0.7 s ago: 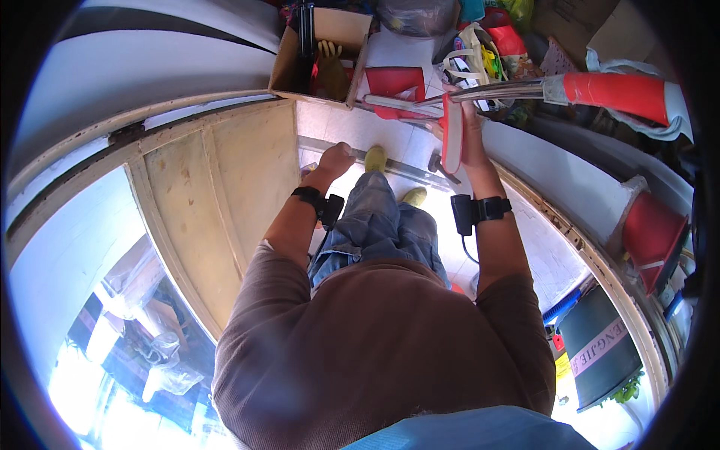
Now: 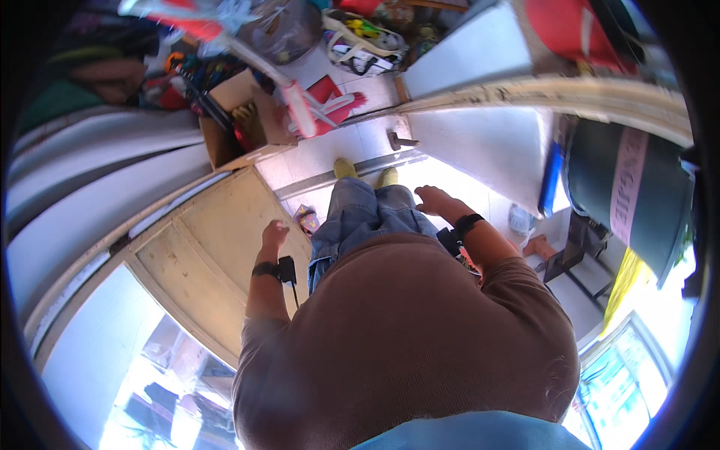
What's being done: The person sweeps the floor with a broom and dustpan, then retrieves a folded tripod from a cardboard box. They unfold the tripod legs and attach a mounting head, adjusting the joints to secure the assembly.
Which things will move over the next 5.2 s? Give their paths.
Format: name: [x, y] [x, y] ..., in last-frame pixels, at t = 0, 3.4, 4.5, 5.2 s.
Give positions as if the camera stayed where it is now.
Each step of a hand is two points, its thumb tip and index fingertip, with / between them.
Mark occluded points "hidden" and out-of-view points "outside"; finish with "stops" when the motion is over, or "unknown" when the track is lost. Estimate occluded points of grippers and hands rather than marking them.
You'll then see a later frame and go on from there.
folded black tripod: [206, 101] [206, 101] [206, 101] [211, 116]

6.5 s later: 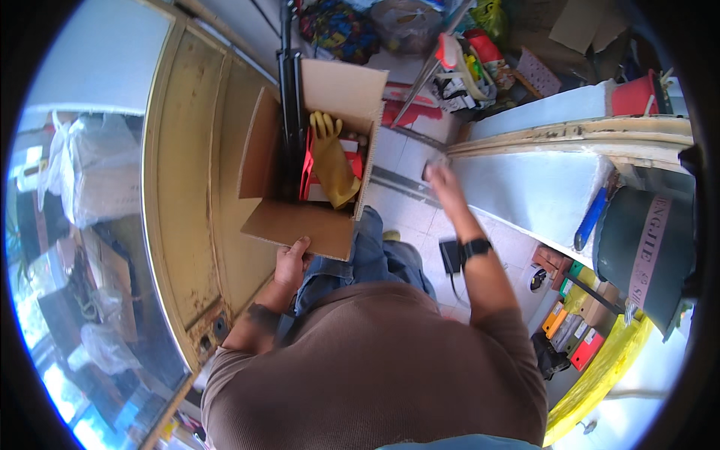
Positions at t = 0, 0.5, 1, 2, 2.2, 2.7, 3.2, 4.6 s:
open cardboard box: [312, 157] [312, 239] [342, 231] [432, 283] [468, 303] [530, 378] [566, 439] [510, 377]
folded black tripod: [291, 101] [343, 168] [430, 183] [481, 321] [505, 341] [565, 423] hidden [522, 409]
left hand: [305, 238]/[308, 244] [283, 314]/[283, 318] [271, 246]/[273, 243] [415, 253]/[405, 243] [467, 278]/[462, 265] [556, 353]/[556, 342] [613, 426]/[612, 421] [545, 364]/[549, 358]
right hand: [427, 172]/[425, 171] [388, 211]/[394, 198] [404, 286]/[411, 287] [411, 352]/[410, 358] [440, 367]/[438, 371] [507, 428]/[501, 436] outside [477, 411]/[473, 413]

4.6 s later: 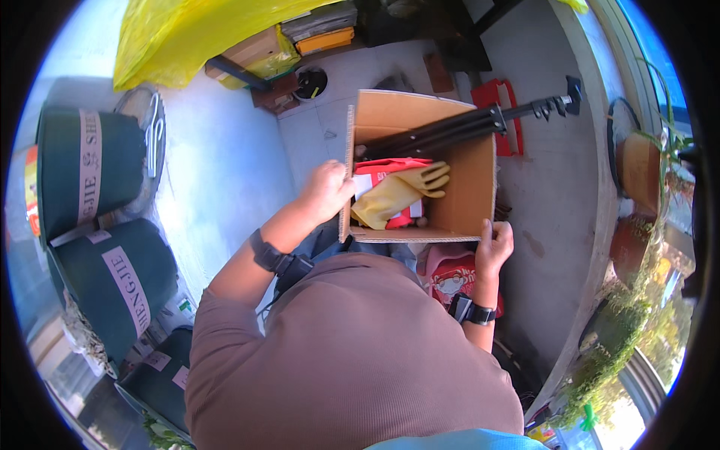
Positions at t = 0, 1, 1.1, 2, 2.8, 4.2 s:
open cardboard box: [420, 166] [373, 182] [377, 184] [370, 170] [412, 143] [427, 154]
folded black tripod: [467, 126] [423, 131] [431, 133] [442, 160] [470, 182] [468, 200]
black handbag: [388, 20] [388, 20] [388, 20] [388, 20] [388, 20] [354, 88]
left hand: [353, 180]/[337, 183] [307, 201]/[297, 206] [308, 207]/[296, 211] [297, 151]/[285, 152] [380, 46]/[367, 52] [305, 79]/[305, 81]
right hand: [487, 220]/[491, 231] [448, 220]/[454, 226] [448, 217]/[451, 219] [416, 223]/[412, 215] [418, 199]/[416, 198] [417, 197]/[415, 199]

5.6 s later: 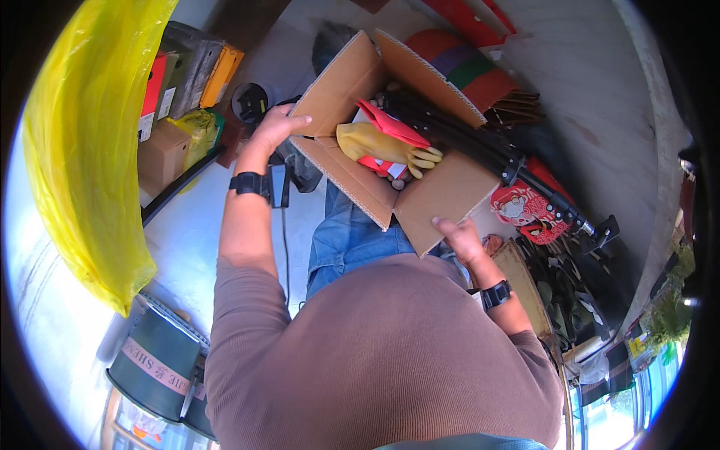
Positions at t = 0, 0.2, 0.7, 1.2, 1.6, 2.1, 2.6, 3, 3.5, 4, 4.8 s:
open cardboard box: [394, 144] [398, 142] [402, 151] [398, 150] [395, 146] [392, 146] [377, 117] [306, 22] outside outside outside
folded black tripod: [489, 155] [491, 149] [487, 141] [489, 136] [480, 136] [480, 136] [474, 95] outside outside outside outside
left hand: [311, 118]/[309, 111] [315, 137]/[305, 134] [315, 174]/[303, 173] [311, 177]/[300, 174] [309, 173]/[300, 170] [305, 168]/[295, 164] [277, 140]/[265, 142] [200, 49]/[183, 47] [212, 14]/[212, 19] [207, 15]/[205, 21] [197, 12]/[196, 15]
right hand: [435, 216]/[435, 207] [439, 219]/[439, 209] [452, 217]/[451, 208] [451, 211]/[448, 205] [444, 211]/[442, 203] [438, 209]/[438, 207] [434, 182]/[432, 183] [360, 72]/[362, 79] outside/[309, 9] outside outside

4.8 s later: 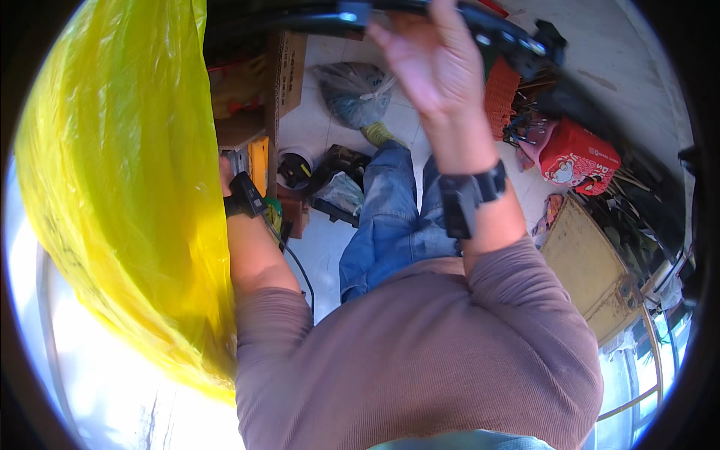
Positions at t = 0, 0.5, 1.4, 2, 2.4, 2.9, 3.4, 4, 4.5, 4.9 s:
open cardboard box: [253, 90] [248, 78] [263, 88] [240, 86] [224, 63] [212, 67] [209, 81] [217, 75] [211, 63] [225, 17]
folded black tripod: [388, 16] [482, 157] [502, 69] stops
left hand: [201, 134]/[202, 136] [205, 135]/[205, 135] [208, 143]/[210, 142] [204, 159]/[205, 151] [202, 146]/[196, 138] [189, 150]/[191, 143] [192, 165]/[197, 157] [201, 155]/[200, 146] [198, 134]/[197, 125] [202, 85]/[202, 78]
right hand: outside [576, 164]/[560, 157] [420, 76]/[410, 75] [261, 84]/[262, 81] [261, 64]/[267, 63] [261, 68]/[255, 56] [271, 65]/[281, 54] [236, 90]/[282, 54] [254, 54]/[264, 46] [273, 39]/[277, 23]

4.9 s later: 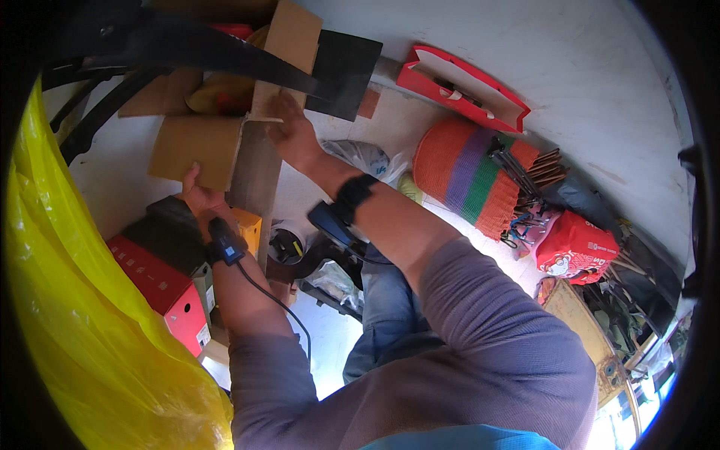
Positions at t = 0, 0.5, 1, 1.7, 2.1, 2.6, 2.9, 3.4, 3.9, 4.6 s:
open cardboard box: [219, 96] [217, 89] [223, 89] [240, 73] [251, 90] [251, 90] hidden hidden hidden hidden
left hand: [194, 164]/[196, 153] [181, 142]/[182, 132] [197, 148]/[196, 136] [183, 103]/[172, 103] [213, 113]/[197, 114] [383, 303]/[377, 292] [363, 315]/[358, 308] [378, 296]/[370, 288] [396, 219]/[388, 200] [412, 257]/[410, 244]
right hand: [274, 125]/[280, 104] [283, 28]/[295, 35] [279, 37]/[290, 37] [403, 156]/[405, 152] [459, 261]/[457, 259] [449, 269]/[446, 266] [450, 298]/[450, 288] [459, 315]/[454, 308] [460, 319]/[455, 312] [452, 317]/[451, 313]

